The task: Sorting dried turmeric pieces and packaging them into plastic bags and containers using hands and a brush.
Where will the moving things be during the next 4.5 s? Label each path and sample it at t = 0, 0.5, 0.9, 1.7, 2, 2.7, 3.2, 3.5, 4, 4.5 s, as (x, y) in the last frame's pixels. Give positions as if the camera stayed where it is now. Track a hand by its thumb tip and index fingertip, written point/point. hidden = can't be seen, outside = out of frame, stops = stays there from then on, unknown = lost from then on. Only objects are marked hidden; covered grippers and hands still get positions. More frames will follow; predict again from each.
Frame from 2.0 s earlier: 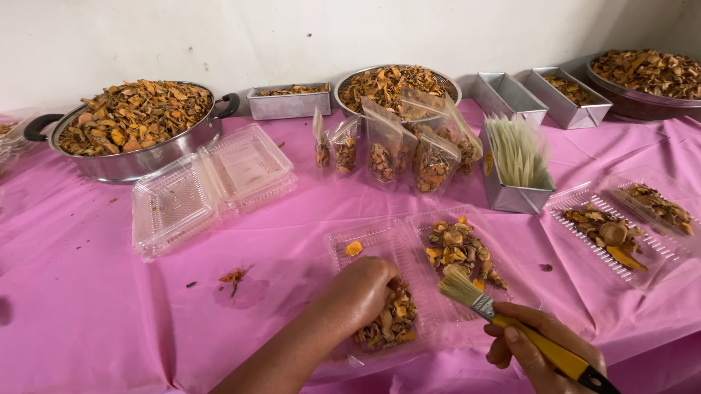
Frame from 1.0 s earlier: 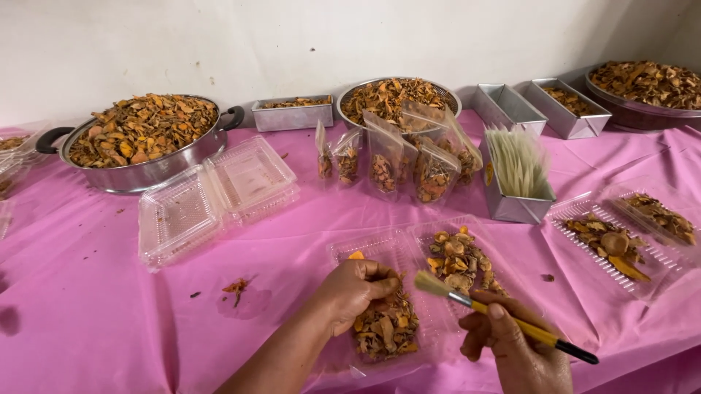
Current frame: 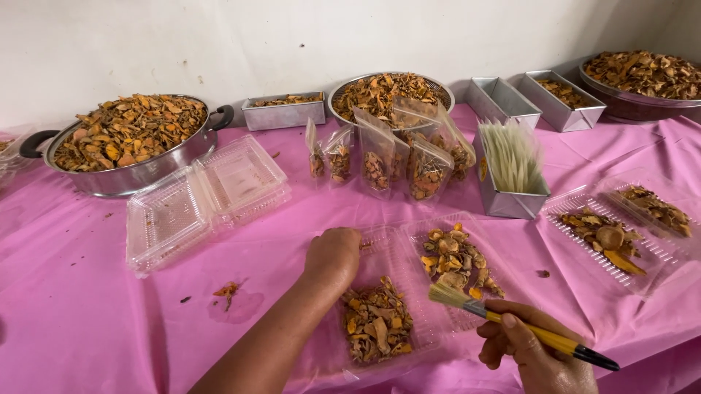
yellow-handled paintbrush: (519, 326) (514, 333) (519, 336) (486, 338) (486, 335) (521, 335) (513, 337) (489, 330) (506, 326) (518, 333)
left hand: (348, 259)/(353, 263) (370, 319)/(369, 323) (376, 315)/(378, 312) (394, 316)/(398, 313) (397, 318)/(399, 314) (369, 293)/(372, 310) (386, 301)/(389, 307) (385, 303)/(390, 297) (366, 262)/(365, 262) (385, 311)/(386, 320)
right hand: (509, 315)/(491, 303) (503, 324)/(485, 309) (507, 324)/(488, 312) (470, 334)/(454, 319) (481, 335)/(460, 320) (512, 327)/(494, 310) (503, 337)/(484, 314) (476, 322)/(460, 310) (493, 318)/(479, 304) (505, 322)/(489, 307)

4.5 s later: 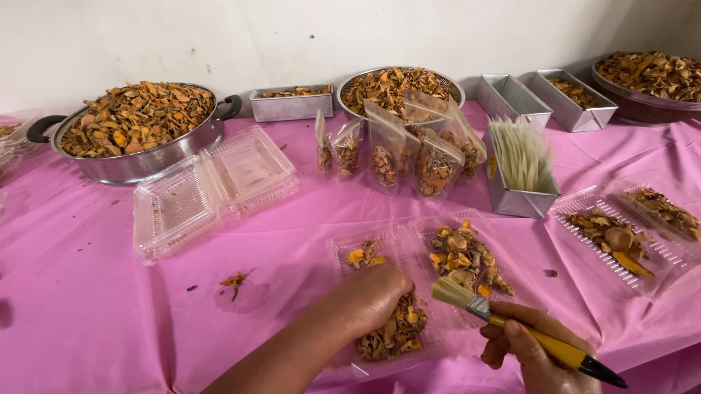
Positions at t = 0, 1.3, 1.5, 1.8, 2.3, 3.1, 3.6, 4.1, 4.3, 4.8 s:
yellow-handled paintbrush: (524, 331) (505, 309) (496, 318) (491, 311) (534, 318) (534, 327) (488, 323) (496, 317) (489, 305) (494, 314)
pinch of pale dried turmeric slices: hidden hidden hidden hidden hidden hidden (396, 296) (399, 288) (399, 277) (398, 274)
left hand: (390, 305)/(391, 315) (409, 309)/(407, 304) (405, 304)/(407, 296) (406, 292)/(409, 283) (349, 264)/(359, 270) (375, 299)/(385, 310) (396, 295)/(405, 289) (398, 290)/(402, 276) (401, 283)/(403, 269) (391, 266)/(392, 252)
right hand: (511, 319)/(495, 304) (502, 303)/(475, 291) (496, 306)/(469, 305) (493, 298)/(472, 301) (533, 305)/(511, 298) (532, 318)/(507, 305) (489, 314)/(463, 311) (496, 309)/(472, 302) (500, 300)/(470, 291) (492, 300)/(472, 297)

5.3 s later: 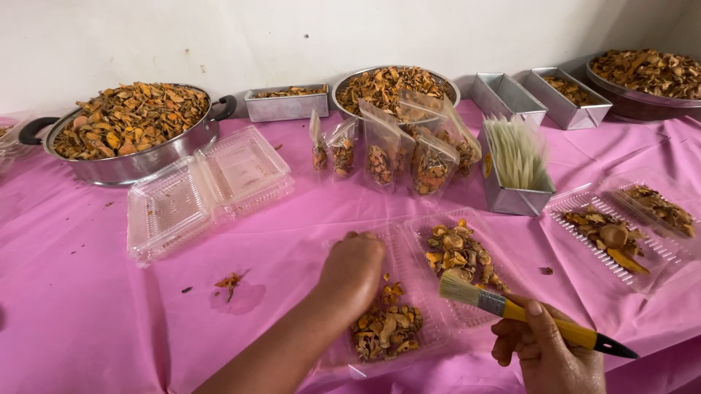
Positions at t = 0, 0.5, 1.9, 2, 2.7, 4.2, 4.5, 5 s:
yellow-handled paintbrush: (532, 317) (534, 323) (516, 306) (520, 307) (529, 317) (496, 323) (485, 321) (497, 316)
pinch of pale dried turmeric slices: (380, 265) (367, 258) hidden hidden hidden hidden hidden hidden
left hand: (359, 267)/(373, 265) (387, 300)/(395, 313) (365, 243)/(380, 235) (363, 254)/(385, 240) (410, 316)/(407, 319) (397, 288)/(403, 271) stops
right hand: (531, 304)/(509, 295) (534, 310)/(511, 298) (511, 294)/(492, 282) (515, 297)/(498, 284) (526, 306)/(509, 293) (491, 310)/(472, 302) (480, 308)/(459, 306) (491, 302)/(470, 296)

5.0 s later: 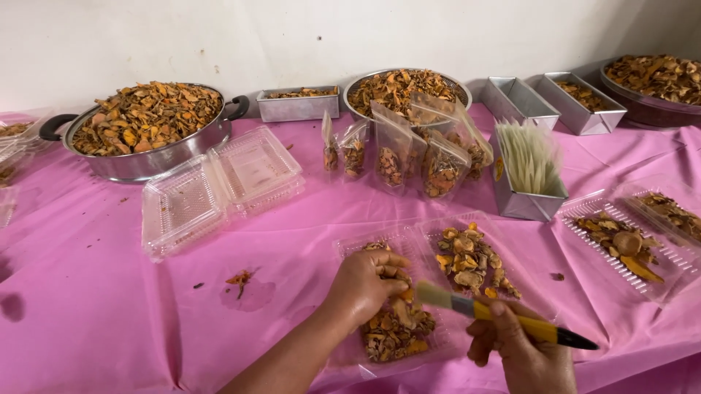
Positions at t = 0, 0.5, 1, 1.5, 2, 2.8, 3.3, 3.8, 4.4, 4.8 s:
yellow-handled paintbrush: (503, 318) (513, 305) (496, 309) (529, 324) (532, 330) (537, 331) (536, 331) (518, 325) (503, 326) (532, 325)
orange dried turmeric piece: (405, 291) (405, 276) (402, 269) hidden hidden hidden hidden hidden hidden hidden
pinch of dried turmeric pieces: hidden hidden hidden hidden hidden hidden hidden (417, 297) (412, 284) hidden
left hand: (405, 288)/(410, 268) (404, 273)/(405, 253) (409, 270)/(411, 254) (369, 247)/(389, 235) (404, 307)/(410, 314) (393, 312)/(399, 326) (416, 337)/(414, 339) (420, 297)/(424, 298) (409, 289)/(414, 278) (352, 261)/(376, 254)
right hand: (497, 304)/(476, 298) (513, 299)/(486, 295) (495, 303)/(475, 290) (525, 311)/(503, 298) (528, 318)/(507, 305) (534, 321)/(511, 304) (534, 320)/(511, 305) (512, 318)/(495, 302) (499, 309)/(478, 299) (531, 312)/(508, 299)

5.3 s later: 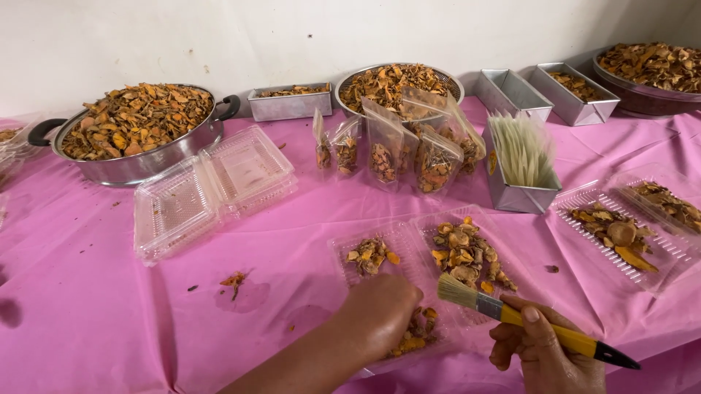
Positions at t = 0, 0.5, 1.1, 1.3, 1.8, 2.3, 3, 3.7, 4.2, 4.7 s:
yellow-handled paintbrush: (532, 324) (536, 325) (502, 317) (484, 309) (492, 319) (525, 318) (532, 320) (509, 307) (488, 318) (489, 324)
pinch of dried turmeric pieces: hidden hidden (394, 281) (398, 285) (389, 259) hidden hidden hidden hidden hidden
small dried turmeric piece: hidden hidden hidden hidden hidden hidden hidden (413, 279) (407, 264) (405, 262)
left hand: (386, 307)/(395, 323) (394, 316)/(399, 328) (399, 283)/(405, 270) (404, 287)/(411, 270) (394, 259)/(395, 246) (363, 269)/(380, 272) (405, 319)/(407, 329) (412, 292)/(415, 277) (403, 280)/(404, 260) (407, 278)/(405, 257)
right hand: (531, 312)/(508, 297) (534, 314)/(512, 299) (495, 305)/(474, 293) (483, 303)/(461, 292) (484, 314)/(465, 301) (522, 306)/(501, 292) (530, 309)/(511, 292) (508, 298)/(482, 283) (490, 306)/(461, 299) (490, 309)/(465, 300)

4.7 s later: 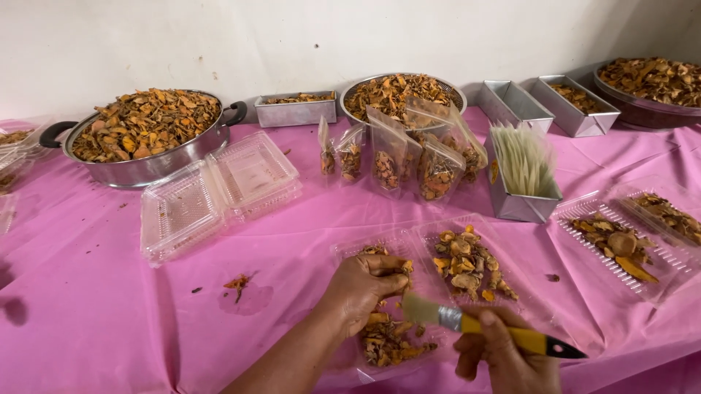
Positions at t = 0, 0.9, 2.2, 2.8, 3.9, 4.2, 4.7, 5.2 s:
yellow-handled paintbrush: (490, 329) (534, 322) (500, 327) (497, 328) (536, 329) (535, 330) stops
small dried turmeric piece: hidden hidden (407, 289) (397, 273) hidden hidden hidden hidden
left hand: (408, 283)/(406, 262) (360, 264)/(374, 273) (413, 305)/(419, 298) (400, 268)/(400, 258) (407, 353)/(408, 356) (399, 349)/(402, 356) (403, 349)/(398, 359) (390, 342)/(390, 352)
right hand: (490, 314)/(466, 305) (534, 310)/(512, 296) (501, 321)/(480, 305) (496, 317)/(471, 305) (537, 318)/(513, 304) (536, 318)/(513, 305) (534, 317)/(511, 304) (531, 319)/(508, 306)

